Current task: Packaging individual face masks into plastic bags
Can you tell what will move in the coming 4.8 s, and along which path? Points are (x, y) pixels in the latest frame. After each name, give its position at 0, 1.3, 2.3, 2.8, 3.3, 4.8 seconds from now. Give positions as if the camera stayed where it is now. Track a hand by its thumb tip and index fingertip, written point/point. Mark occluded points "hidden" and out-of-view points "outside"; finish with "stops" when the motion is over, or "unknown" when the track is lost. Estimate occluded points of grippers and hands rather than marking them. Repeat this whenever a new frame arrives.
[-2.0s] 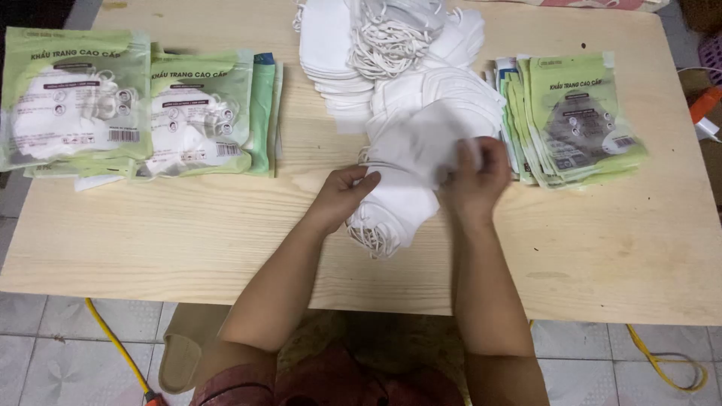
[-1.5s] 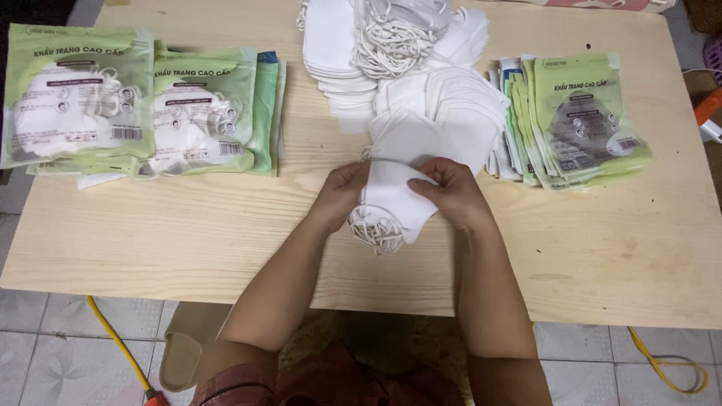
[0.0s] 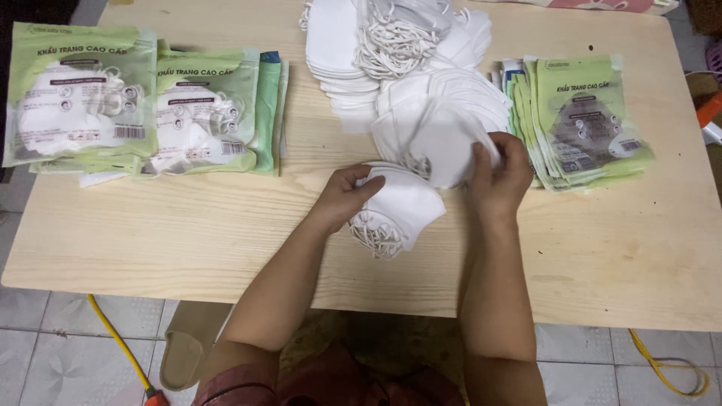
stack of white face masks: (397, 209) (391, 205) (398, 202) (391, 202) (393, 205) (378, 183)
white face mask: (449, 147) (395, 197) hidden hidden hidden hidden
white face mask: hidden (458, 147) (452, 145) (439, 174) (398, 186) hidden
left hand: (381, 178)/(382, 173) (386, 174)/(387, 174) (375, 171)/(380, 163) (367, 167)/(375, 155) (370, 166)/(382, 160) (339, 147)/(347, 145)
right hand: (478, 144)/(488, 141) (403, 193)/(409, 178) (471, 148)/(478, 146) (432, 188)/(447, 152) (397, 184)/(406, 173) (448, 155)/(454, 154)

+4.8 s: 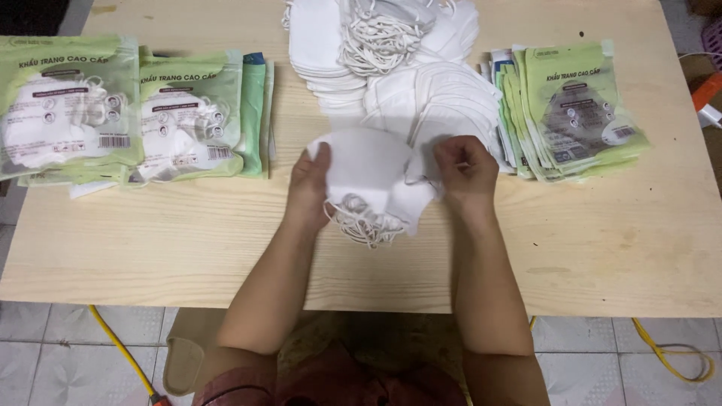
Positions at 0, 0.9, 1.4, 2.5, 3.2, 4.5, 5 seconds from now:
stack of white face masks: (368, 180) (382, 192) (390, 200) (375, 207) (354, 207) (385, 196) (378, 195)
white face mask: hidden (437, 144) (400, 190) hidden hidden hidden hidden
left hand: (326, 145)/(335, 144) (356, 156)/(363, 154) (362, 162)/(374, 159) (345, 180)/(348, 175) (319, 178)/(322, 169) (362, 170)/(367, 165) (354, 192)/(355, 175)
right hand: (437, 149)/(443, 148) (446, 149)/(462, 139) (416, 175)/(428, 161) (444, 149)/(472, 127) (452, 146)/(469, 140) (437, 141)/(438, 132) (447, 135)/(461, 108)

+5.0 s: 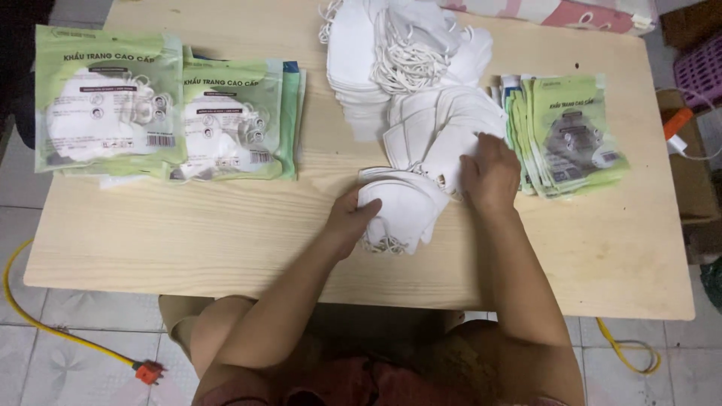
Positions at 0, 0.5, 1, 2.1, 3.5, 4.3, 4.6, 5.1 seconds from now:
stack of white face masks: (400, 209) (408, 207) (400, 206) (406, 210) (410, 207) (383, 190) (337, 170) (345, 176)
white face mask: (453, 153) (456, 155) (454, 192) hidden hidden hidden hidden hidden
white face mask: hidden hidden hidden hidden (477, 170) (384, 183) hidden hidden
left hand: (380, 205)/(379, 188) (381, 199)/(394, 191) (388, 188)/(394, 185) (376, 190)/(387, 193) (384, 185)/(395, 177) (345, 171)/(350, 165) (302, 153)/(306, 143) (312, 160)/(316, 152)
right hand: (464, 158)/(480, 135) (466, 165)/(483, 133) (466, 176)/(474, 167) (496, 150)/(503, 146) (473, 177)/(488, 157) (424, 175)/(433, 162) (411, 200)/(423, 170) (409, 203)/(410, 167)

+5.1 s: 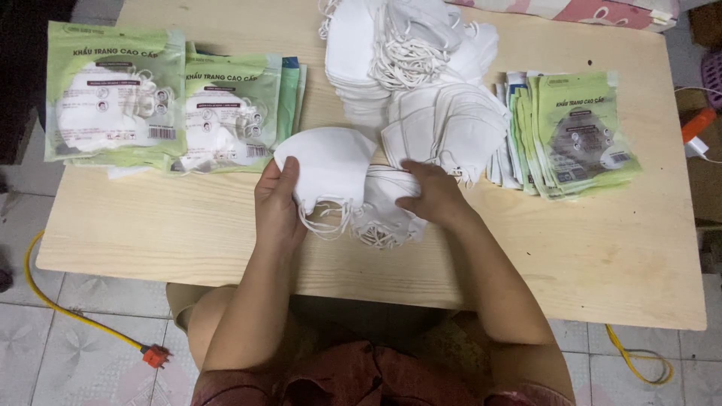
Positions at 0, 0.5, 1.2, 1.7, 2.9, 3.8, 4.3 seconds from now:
stack of white face masks: (327, 171) (333, 178) (376, 214) (367, 210) (383, 233) (388, 230) (382, 222)
bunch of white face masks: (389, 205) (429, 167) (433, 168) hidden (440, 164) stops
white face mask: hidden hidden hidden (430, 180) (389, 226) hidden hidden
left hand: (293, 155)/(298, 147) (302, 159)/(308, 151) (366, 195)/(372, 187) (355, 190)/(363, 183) (376, 204)/(387, 206) (376, 209)/(386, 206) (368, 202)/(376, 199)
right hand: (400, 201)/(402, 165) (446, 165)/(457, 135) (454, 163)/(461, 152) (457, 165)/(466, 157) (393, 206)/(395, 191) (414, 181)/(417, 170) (450, 160)/(454, 163)

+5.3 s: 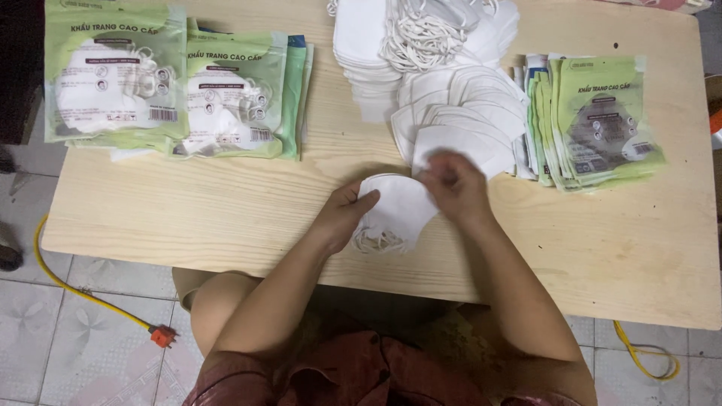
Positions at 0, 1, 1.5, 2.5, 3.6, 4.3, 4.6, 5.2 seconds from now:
white face mask: hidden (441, 160) (395, 202) hidden hidden hidden hidden hidden
white face mask: hidden hidden hidden (450, 191) (403, 211) hidden hidden hidden
white face mask: hidden hidden hidden hidden (461, 149) (446, 184) (409, 207) hidden
left hand: (380, 194)/(386, 186) (373, 193)/(383, 185) (365, 183)/(375, 182) (369, 184)/(378, 182) (383, 195)/(391, 193) (377, 188)/(384, 188) (378, 185)/(388, 188) (382, 194)/(388, 191)
right hand: (418, 176)/(429, 161) (450, 160)/(468, 150) (403, 195)/(413, 184) (462, 176)/(476, 164) (461, 161)/(490, 125) (452, 172)/(467, 156) (418, 200)/(424, 186) (453, 159)/(475, 133)

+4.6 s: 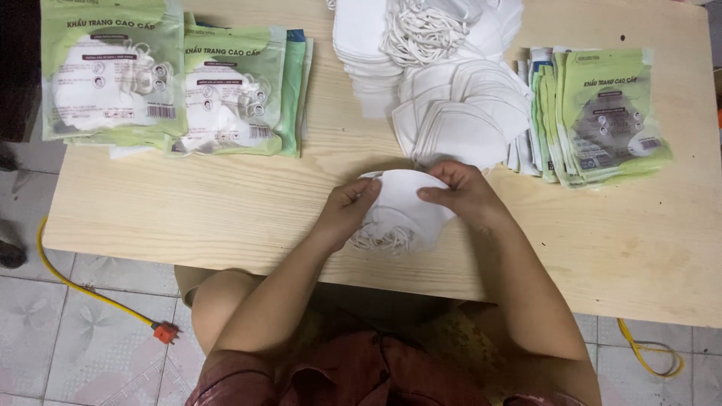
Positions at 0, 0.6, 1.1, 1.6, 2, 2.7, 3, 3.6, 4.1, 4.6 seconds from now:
white face mask: hidden hidden (458, 148) (439, 181) (403, 210) hidden hidden hidden hidden hidden
white face mask: hidden hidden hidden hidden hidden (460, 145) (468, 146) (414, 208) (410, 213) (426, 189)
right hand: (419, 197)/(425, 182) (455, 156)/(477, 128) (467, 154)/(486, 139) (456, 168)/(467, 156) (408, 195)/(412, 184) (464, 155)/(482, 133) (486, 146)/(504, 134) (429, 189)/(433, 173) (423, 194)/(426, 181) (458, 169)/(463, 158)

